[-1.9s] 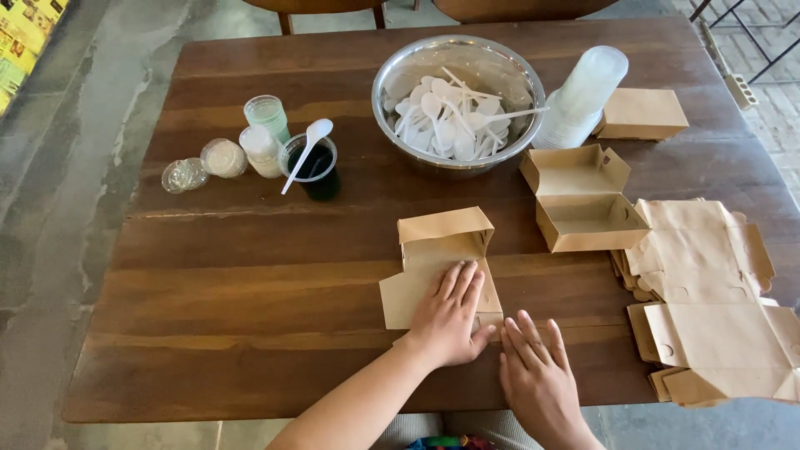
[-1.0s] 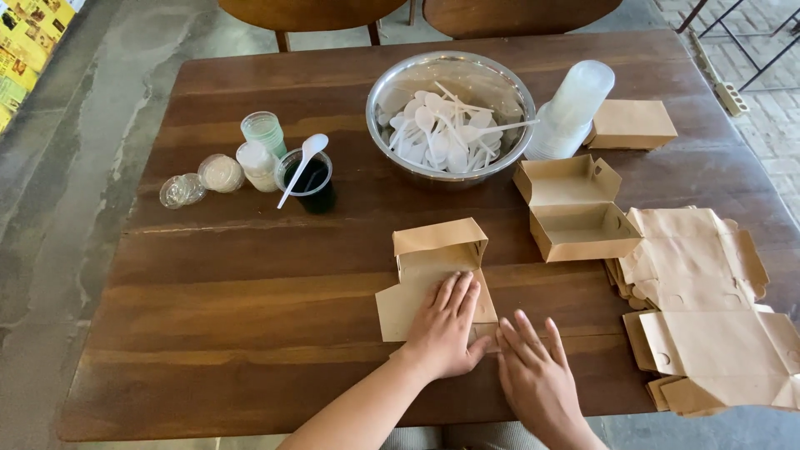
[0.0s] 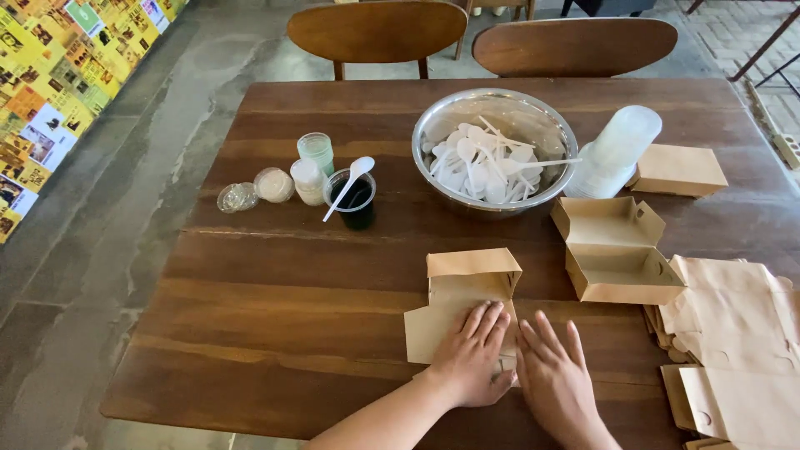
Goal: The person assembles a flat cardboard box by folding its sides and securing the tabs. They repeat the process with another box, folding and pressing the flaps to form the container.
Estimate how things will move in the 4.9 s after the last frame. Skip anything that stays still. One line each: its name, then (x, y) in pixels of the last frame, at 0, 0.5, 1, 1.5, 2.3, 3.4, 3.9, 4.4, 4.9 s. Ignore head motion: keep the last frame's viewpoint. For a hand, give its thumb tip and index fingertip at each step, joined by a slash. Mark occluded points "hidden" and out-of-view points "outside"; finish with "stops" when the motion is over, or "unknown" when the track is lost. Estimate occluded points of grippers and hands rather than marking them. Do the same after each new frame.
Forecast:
right hand: (519, 353)/(517, 336) (524, 379)/(520, 355) (512, 329)/(508, 312) (530, 400)/(526, 377) (531, 396)/(525, 373) (514, 335)/(512, 315) (527, 391)/(523, 370) (512, 335)/(511, 315) (518, 350)/(516, 331)

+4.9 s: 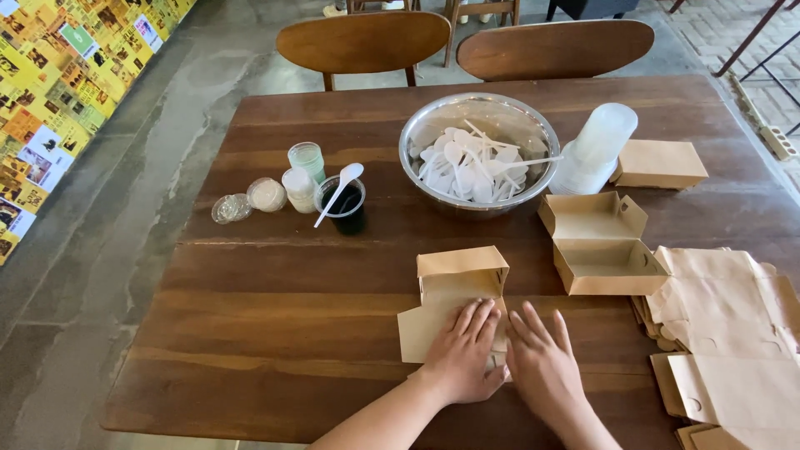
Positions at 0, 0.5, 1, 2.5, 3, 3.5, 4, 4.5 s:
right hand: (510, 345)/(508, 326) (522, 387)/(517, 368) (498, 319)/(499, 304) (504, 320)/(499, 302) (513, 368)/(511, 348) (510, 354)/(507, 332) (508, 341)/(504, 315) (523, 376)/(518, 358)

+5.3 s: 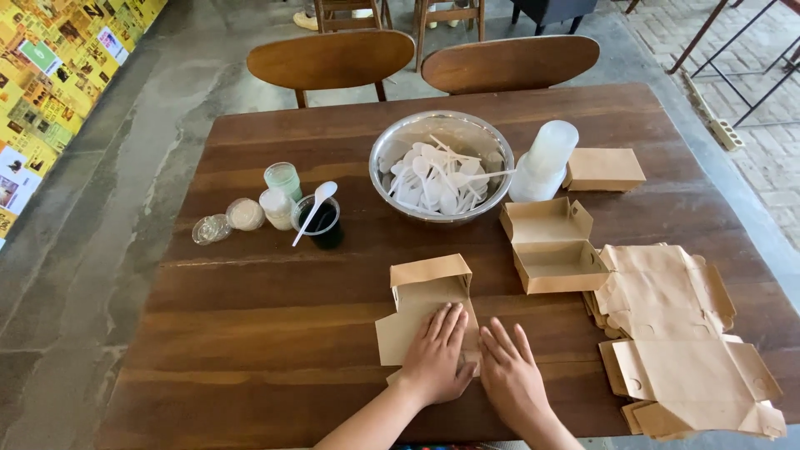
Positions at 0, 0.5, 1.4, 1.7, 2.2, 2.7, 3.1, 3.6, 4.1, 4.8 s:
left hand: (474, 362)/(464, 314) (473, 361)/(463, 314) (362, 351)/(367, 334) (361, 345)/(369, 331) (354, 352)/(361, 341) (389, 397)/(383, 357) (397, 395)/(392, 352) (399, 398)/(396, 357) (407, 394)/(410, 358) (393, 351)/(377, 319)
right hand: (483, 358)/(480, 338) (470, 325)/(466, 312) (427, 345)/(438, 311) (427, 346)/(437, 311) (425, 346)/(429, 313) (425, 346)/(430, 312) (430, 348)/(432, 312) (430, 349)/(433, 312) (425, 392)/(428, 325) (411, 386)/(408, 320)

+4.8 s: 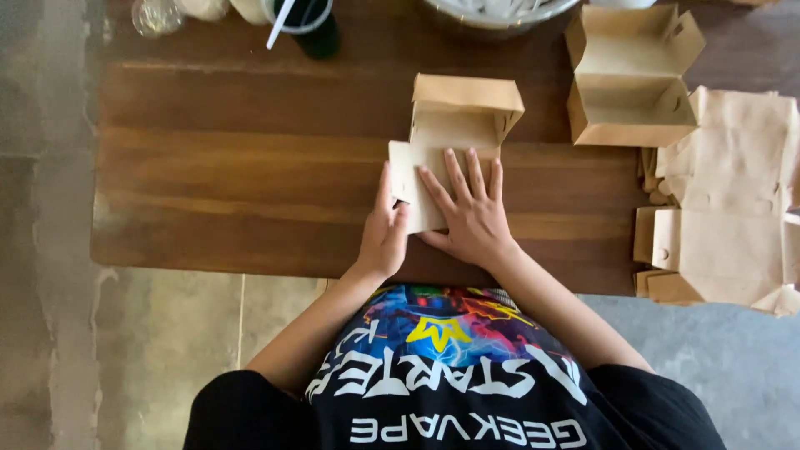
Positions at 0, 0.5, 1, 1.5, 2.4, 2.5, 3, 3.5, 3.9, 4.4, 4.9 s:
left hand: (403, 205)/(386, 164) (452, 225)/(427, 164) (417, 209)/(395, 155) (406, 224)/(410, 187) (417, 216)/(416, 174) (419, 212)/(415, 165) (416, 252)/(414, 219) (421, 202)/(418, 183) (416, 250)/(420, 233) (415, 211)/(414, 206) (413, 202)/(411, 191)
right hand: (419, 239)/(423, 168) (414, 237)/(420, 177) (419, 235)/(417, 172) (418, 224)/(422, 170) (422, 219)/(419, 173) (424, 220)/(420, 174) stops

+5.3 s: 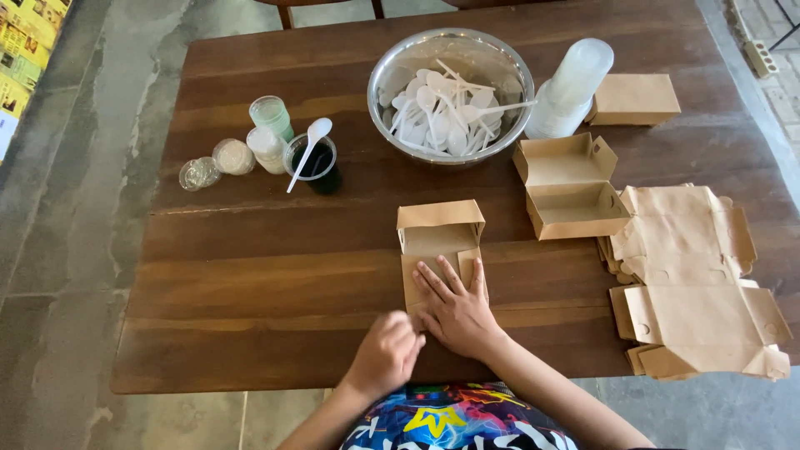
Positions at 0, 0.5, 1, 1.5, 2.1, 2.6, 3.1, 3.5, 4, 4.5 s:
left hand: (424, 339)/(408, 349) (403, 287)/(403, 272) (413, 338)/(406, 341) (407, 278)/(405, 279) (404, 294)/(405, 288) (413, 328)/(409, 329) (409, 280)/(407, 276) (412, 337)/(408, 335) (411, 283)/(406, 284) (410, 299)/(407, 297)

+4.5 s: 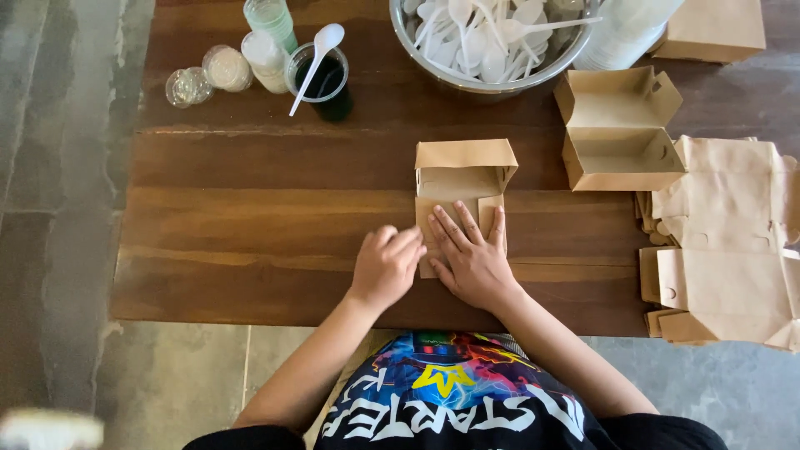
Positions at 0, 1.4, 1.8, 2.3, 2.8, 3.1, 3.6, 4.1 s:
left hand: (423, 247)/(421, 245) (428, 287)/(423, 284) (425, 232)/(422, 226) (428, 292)/(427, 287) (424, 229)/(421, 230) (430, 284)/(424, 282) (422, 224)/(419, 221) (424, 269)/(420, 267)

